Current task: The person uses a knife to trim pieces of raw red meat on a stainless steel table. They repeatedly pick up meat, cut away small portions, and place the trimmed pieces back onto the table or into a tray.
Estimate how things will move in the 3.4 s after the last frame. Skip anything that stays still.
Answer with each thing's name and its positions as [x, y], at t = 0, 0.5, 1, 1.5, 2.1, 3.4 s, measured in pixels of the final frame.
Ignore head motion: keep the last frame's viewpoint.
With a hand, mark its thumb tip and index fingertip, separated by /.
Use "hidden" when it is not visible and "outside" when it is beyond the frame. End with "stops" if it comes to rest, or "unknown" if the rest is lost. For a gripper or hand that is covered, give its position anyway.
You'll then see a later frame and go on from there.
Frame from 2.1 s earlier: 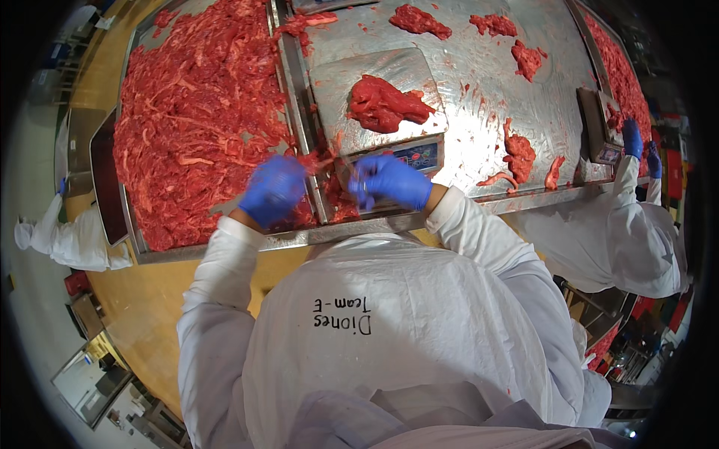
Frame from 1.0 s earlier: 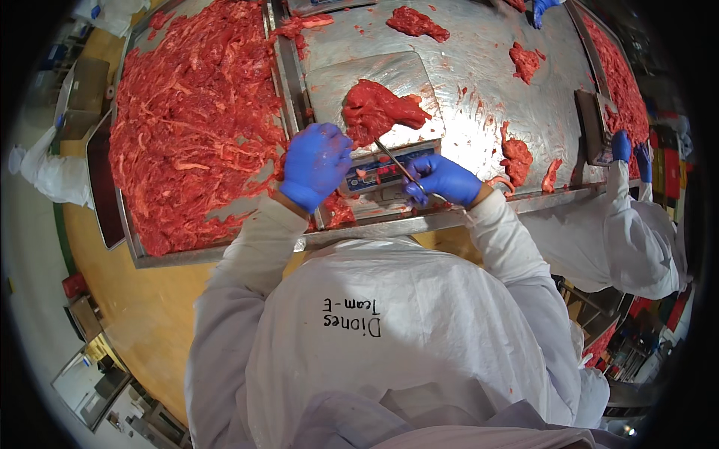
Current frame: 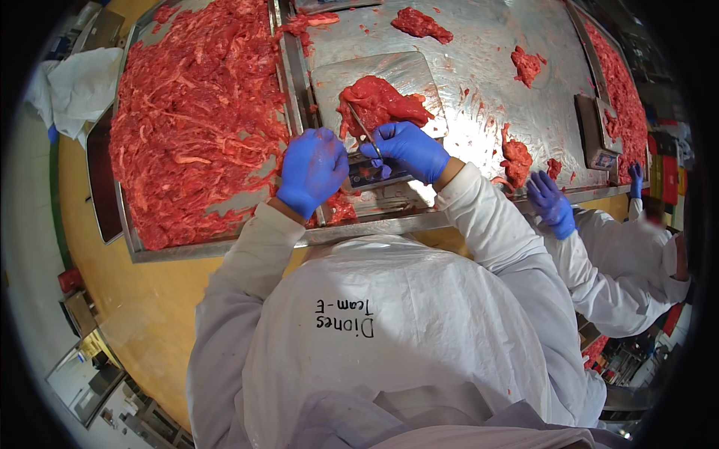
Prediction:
metal scissors: [368, 137] [359, 152] [476, 120] [332, 150] [465, 115] [454, 157]
thick red meat chunk: [381, 106] [382, 102] [382, 102] [402, 99] [508, 45] [508, 45]
left hand: [338, 156]/[337, 152] [296, 155]/[292, 145] [297, 118]/[272, 85] [314, 120]/[313, 90] [217, 134]/[191, 130] [282, 175]/[285, 159]
right hand: [362, 147]/[372, 156] [355, 175]/[369, 178] [452, 143]/[449, 133] [352, 178]/[349, 128] [453, 132]/[480, 108] [447, 179]/[465, 154]

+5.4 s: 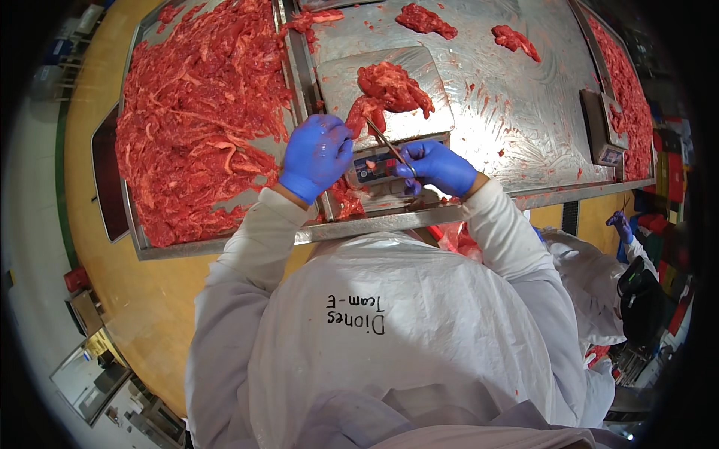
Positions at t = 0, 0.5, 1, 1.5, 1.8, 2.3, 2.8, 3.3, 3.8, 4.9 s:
metal scissors: [392, 149] [368, 135] [484, 120] [376, 88] [426, 87] [480, 91] [479, 93] [473, 107] [483, 149] [364, 150]
ragged red meat piece: [390, 91] [391, 92] [393, 92] [384, 99] [456, 123] outside stops
red meat piece with fat edge: hidden hidden hidden hidden hidden hidden hidden [299, 158] [393, 93] [391, 102]
left hand: [352, 142]/[351, 135] [343, 147]/[343, 141] [271, 149]/[258, 129] [373, 137]/[348, 77] [451, 155]/[452, 109] [282, 85]/[261, 58] [263, 174]/[262, 166] [299, 162]/[303, 150] [346, 98]/[331, 64] [333, 168]/[332, 161]
right hand: [395, 165]/[392, 174] [365, 149]/[377, 158] [467, 136]/[462, 129] [370, 104]/[381, 69] [447, 121]/[459, 106] [475, 95]/[499, 82] [468, 106]/[494, 86] [468, 124]/[484, 103] [479, 165]/[489, 146] [362, 162]/[368, 168]

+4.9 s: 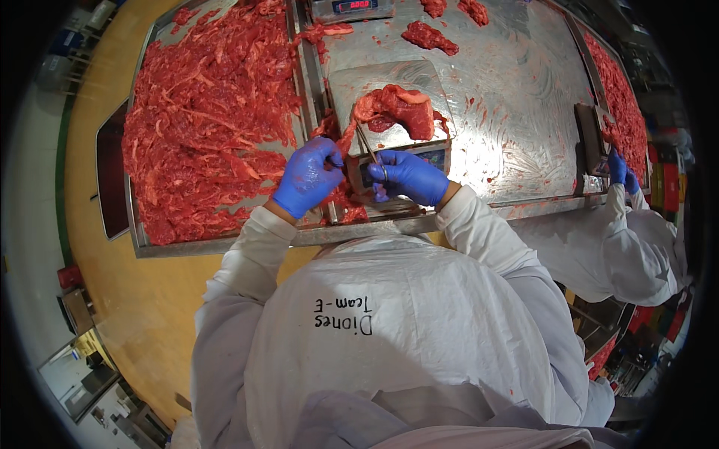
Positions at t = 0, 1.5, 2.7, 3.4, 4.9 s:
metal scissors: [371, 154] [363, 136] [364, 150] [463, 150] [388, 135]
left hand: [340, 171]/[339, 163] [334, 202]/[328, 197] [322, 186]/[320, 182] [329, 194]/[329, 179] [375, 153]/[377, 142]
right hand: [368, 165]/[373, 172] [353, 128]/[357, 140] [364, 157]/[370, 166] [464, 173]/[456, 171] [399, 160]/[406, 156]

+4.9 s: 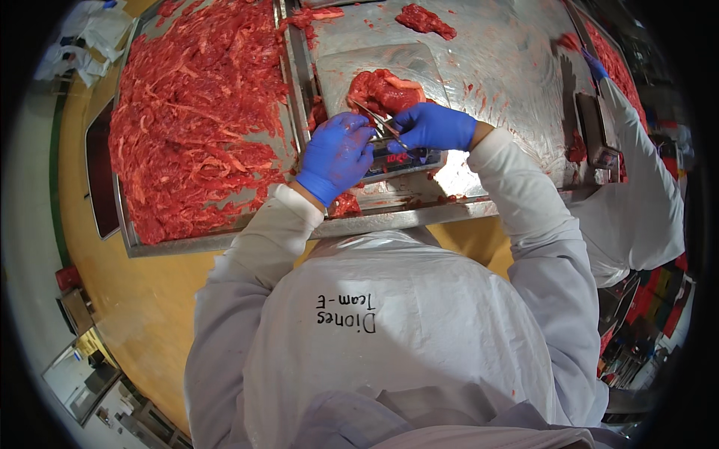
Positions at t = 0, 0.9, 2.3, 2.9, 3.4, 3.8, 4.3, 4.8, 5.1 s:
metal scissors: [380, 123] [467, 128] [467, 104] [466, 117] [447, 119] [426, 123] [378, 146] [364, 193] [430, 123]
red meat piece with fat edge: [385, 93] [515, 32] [515, 32] [515, 32] [515, 32] [515, 32] [515, 32] [515, 32] hidden
red meat piece with fatty tail: hidden hidden [252, 163] [328, 86] [385, 99] [389, 96] [398, 96] stops
left hand: [366, 143]/[368, 132] [241, 149]/[227, 132] [248, 162]/[230, 150] [334, 94]/[339, 82] [325, 97]/[322, 76] [329, 119]/[324, 108] [324, 160]/[326, 146] [263, 168]/[260, 147] [315, 124]/[311, 105]
right hand: [392, 151]/[400, 146] [452, 159]/[451, 152] [450, 124]/[469, 97] [454, 132]/[473, 108] [455, 154]/[458, 146] [421, 149]/[419, 152] [375, 157]/[374, 164] [375, 208]/[376, 206] [433, 136]/[419, 140]

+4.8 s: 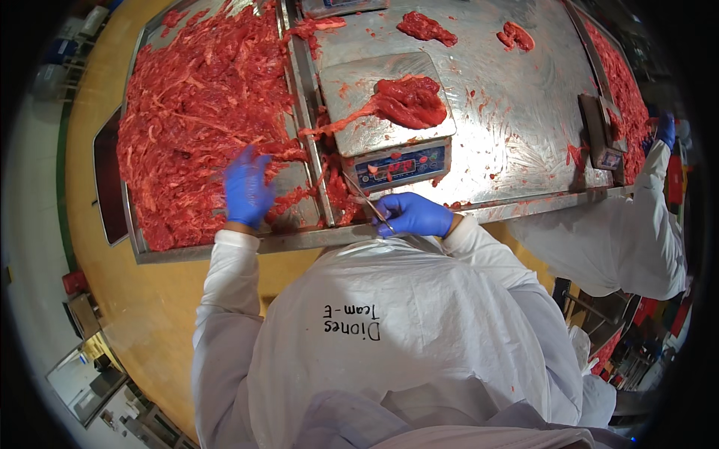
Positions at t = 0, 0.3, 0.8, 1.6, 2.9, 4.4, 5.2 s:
metal scissors: [368, 202] [431, 131] [365, 137] [424, 85] [478, 111] [473, 161] [473, 163]
red meat piece with fatty tail: [406, 102] [402, 102] [401, 103] [404, 106] [517, 33] stops
irregular red meat piece: hidden hidden hidden hidden [320, 123] [372, 99] [372, 99]
left hand: [269, 179]/[265, 158] [319, 135]/[314, 116] [346, 191]/[341, 188] [380, 119]/[376, 83] [327, 119]/[330, 111] [313, 178]/[317, 171] [282, 203]/[282, 193]
right hand: [380, 216]/[382, 214] [435, 144]/[421, 148] [368, 151]/[373, 158] [395, 105]/[417, 71] [467, 125]/[491, 106] [462, 179]/[484, 161] [464, 178]/[483, 163]

